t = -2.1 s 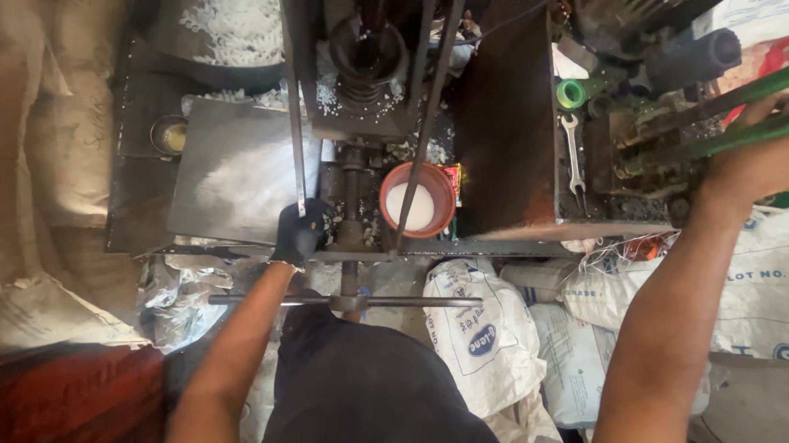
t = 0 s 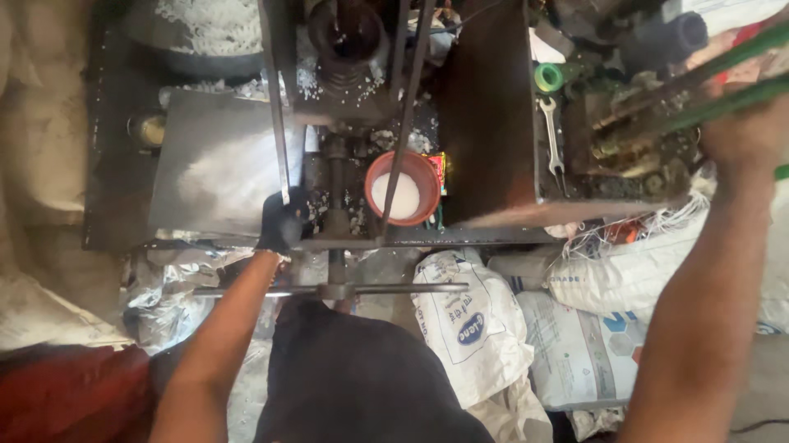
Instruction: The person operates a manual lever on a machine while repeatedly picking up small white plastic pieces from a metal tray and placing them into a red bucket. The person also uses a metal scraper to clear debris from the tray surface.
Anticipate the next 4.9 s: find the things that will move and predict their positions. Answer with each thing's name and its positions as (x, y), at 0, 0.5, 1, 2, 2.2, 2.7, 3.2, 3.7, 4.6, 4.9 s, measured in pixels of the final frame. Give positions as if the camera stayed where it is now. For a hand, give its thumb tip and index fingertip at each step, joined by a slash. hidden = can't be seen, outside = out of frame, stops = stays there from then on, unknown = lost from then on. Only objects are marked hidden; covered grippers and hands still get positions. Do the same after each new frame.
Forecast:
green machine lever: (715, 89) (712, 64) hidden hidden hidden hidden hidden hidden hidden hidden
steel T-bar clamp handle: (335, 290) (335, 290) (350, 304) (360, 317) (357, 307) (371, 308) (353, 300) stops
steel mold block with pins: (316, 139) (316, 139) hidden hidden hidden hidden hidden hidden (222, 179) (218, 170)
left hand: (304, 193)/(313, 196) (294, 209)/(287, 199) (262, 321)/(251, 306) (271, 304)/(264, 305) (273, 303)/(273, 302) (249, 220)/(258, 217) (298, 172)/(302, 181) (323, 156)/(322, 149) (181, 193)/(184, 188) (177, 223)/(183, 218)
right hand: (716, 93)/(725, 91) (758, 153)/(742, 178) (684, 233)/(712, 225) (514, 312)/(492, 322) (428, 318)/(407, 333) (231, 286)/(249, 276) (370, 172)/(369, 176) (374, 156)/(366, 158) (210, 215)/(239, 181) (206, 198)/(251, 163)

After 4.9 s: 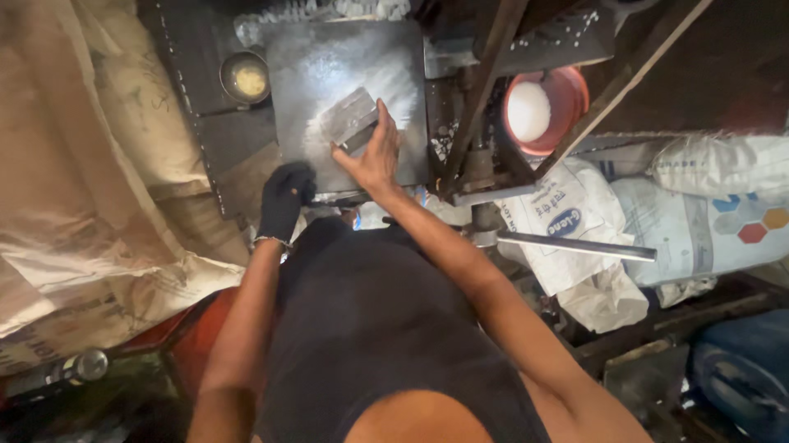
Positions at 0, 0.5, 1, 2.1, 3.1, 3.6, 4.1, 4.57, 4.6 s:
steel mold block with pins: (349, 116) (355, 113) (355, 113) (357, 126) (411, 115) (341, 117) (345, 125) stops
flat steel mold plate: (361, 137) (380, 149) hidden (435, 62) (435, 62) (435, 62) hidden hidden hidden
left hand: (304, 179)/(307, 172) (386, 161)/(374, 138) (445, 78)/(438, 57) (357, 116)/(363, 101) (413, 141)/(420, 94) (335, 131)/(332, 76) (326, 97)/(327, 88) (333, 107)/(332, 100) (334, 109)/(331, 102)
right hand: (334, 149)/(383, 102) (390, 185)/(402, 154) (509, 142)/(511, 137) (501, 141)/(503, 139) (500, 137)/(503, 132) (425, 183)/(425, 175) (359, 131)/(356, 135) (389, 157)/(383, 162) (392, 157)/(385, 162)

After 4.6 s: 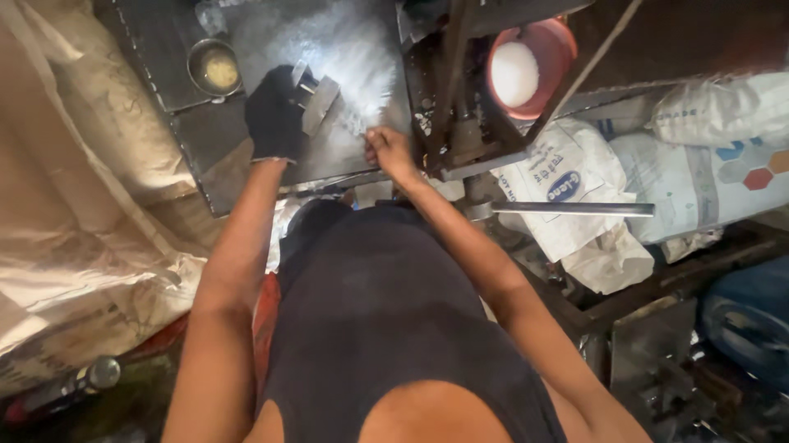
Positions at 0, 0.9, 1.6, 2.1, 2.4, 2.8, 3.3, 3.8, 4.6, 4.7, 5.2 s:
steel mold block with pins: (316, 101) (291, 98) (307, 98) (307, 98) (307, 98) (302, 94) (299, 91) (323, 84) (409, 1) (410, 3) (410, 9)
flat steel mold plate: hidden hidden hidden (410, 47) (350, 103) (343, 105) (336, 103) (337, 98) hidden hidden hidden
left hand: (301, 84)/(298, 76) (308, 115)/(276, 94) (397, 106)/(377, 77) (417, 62)/(410, 51) (352, 133)/(339, 110) (282, 112)/(275, 93) (306, 125)/(291, 83) (337, 112)/(305, 79) (400, 31)/(381, 4) (408, 30)/(389, 6) (427, 24)/outside
right hand: (370, 130)/(365, 136) (301, 73)/(285, 64) (483, 116)/(485, 117) (477, 119)/(482, 119) (404, 153)/(400, 144) (326, 121)/(353, 83) (321, 107)/(350, 78) (446, 139)/(445, 132) (469, 100)/(473, 108) (466, 98)/(471, 107) (471, 93)/(476, 110)

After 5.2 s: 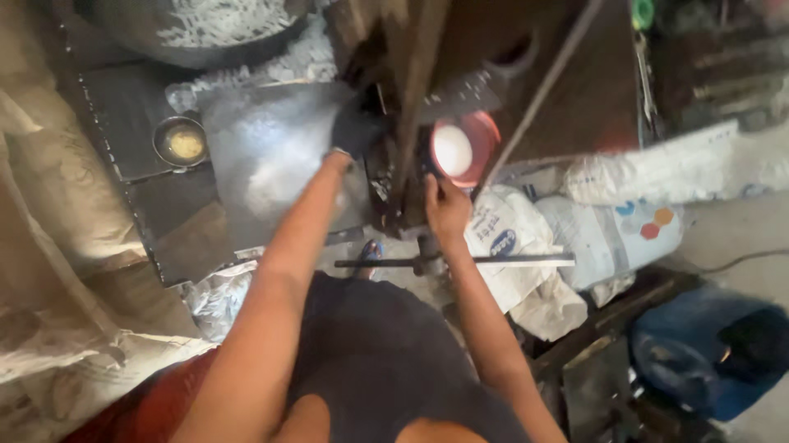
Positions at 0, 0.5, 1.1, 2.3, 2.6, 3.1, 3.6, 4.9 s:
steel T-bar clamp handle: (429, 262) (422, 262) (419, 266) (454, 260) stops
left hand: (387, 116)/(380, 96) (301, 204)/(303, 198) (346, 277)/(359, 267) (401, 178)/(398, 173) (411, 175)/(416, 172) (409, 181)/(416, 176) (409, 180)/(415, 177) (419, 180)/(425, 178)
right hand: (429, 174)/(435, 187) (467, 250)/(474, 243) (410, 246)/(403, 247) (577, 182)/(566, 188) outside outside outside outside

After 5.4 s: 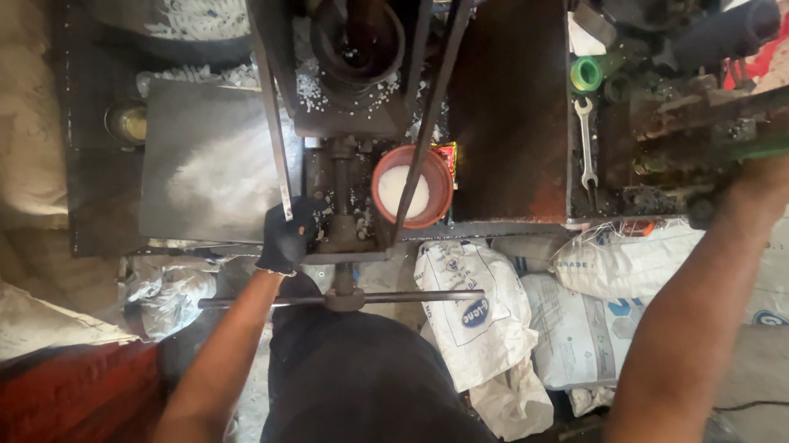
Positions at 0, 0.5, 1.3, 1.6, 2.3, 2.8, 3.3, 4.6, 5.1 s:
left hand: (308, 205)/(319, 205) (308, 207)/(316, 202) (255, 295)/(245, 285) (250, 300)/(238, 296) (261, 295)/(254, 291) (277, 291)/(292, 282) (190, 209)/(147, 187) unknown

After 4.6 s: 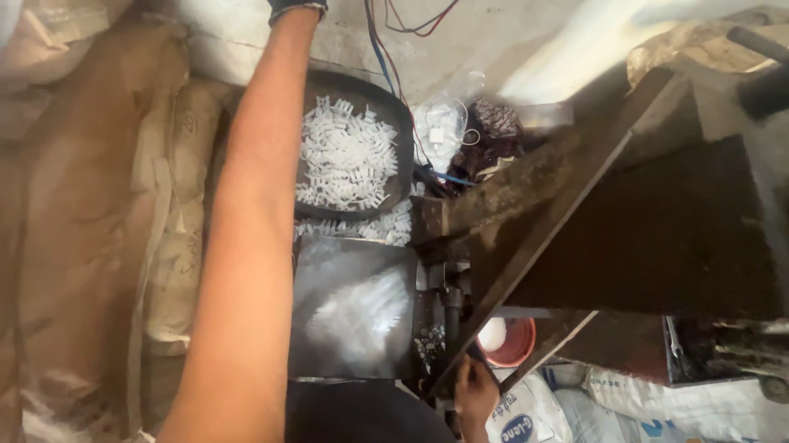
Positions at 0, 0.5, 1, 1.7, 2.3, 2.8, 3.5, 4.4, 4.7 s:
flat steel mold plate: hidden hidden hidden hidden (394, 346) (391, 349) (383, 349) (396, 354) (426, 312)
right hand: (467, 359)/(468, 358) (465, 357)/(466, 356) (488, 307)/(486, 301) (470, 296)/(468, 290) (470, 282)/(474, 280) (496, 310)/(502, 298) (403, 392)/(415, 375) (415, 402)/(420, 383) (486, 381)/(488, 375)

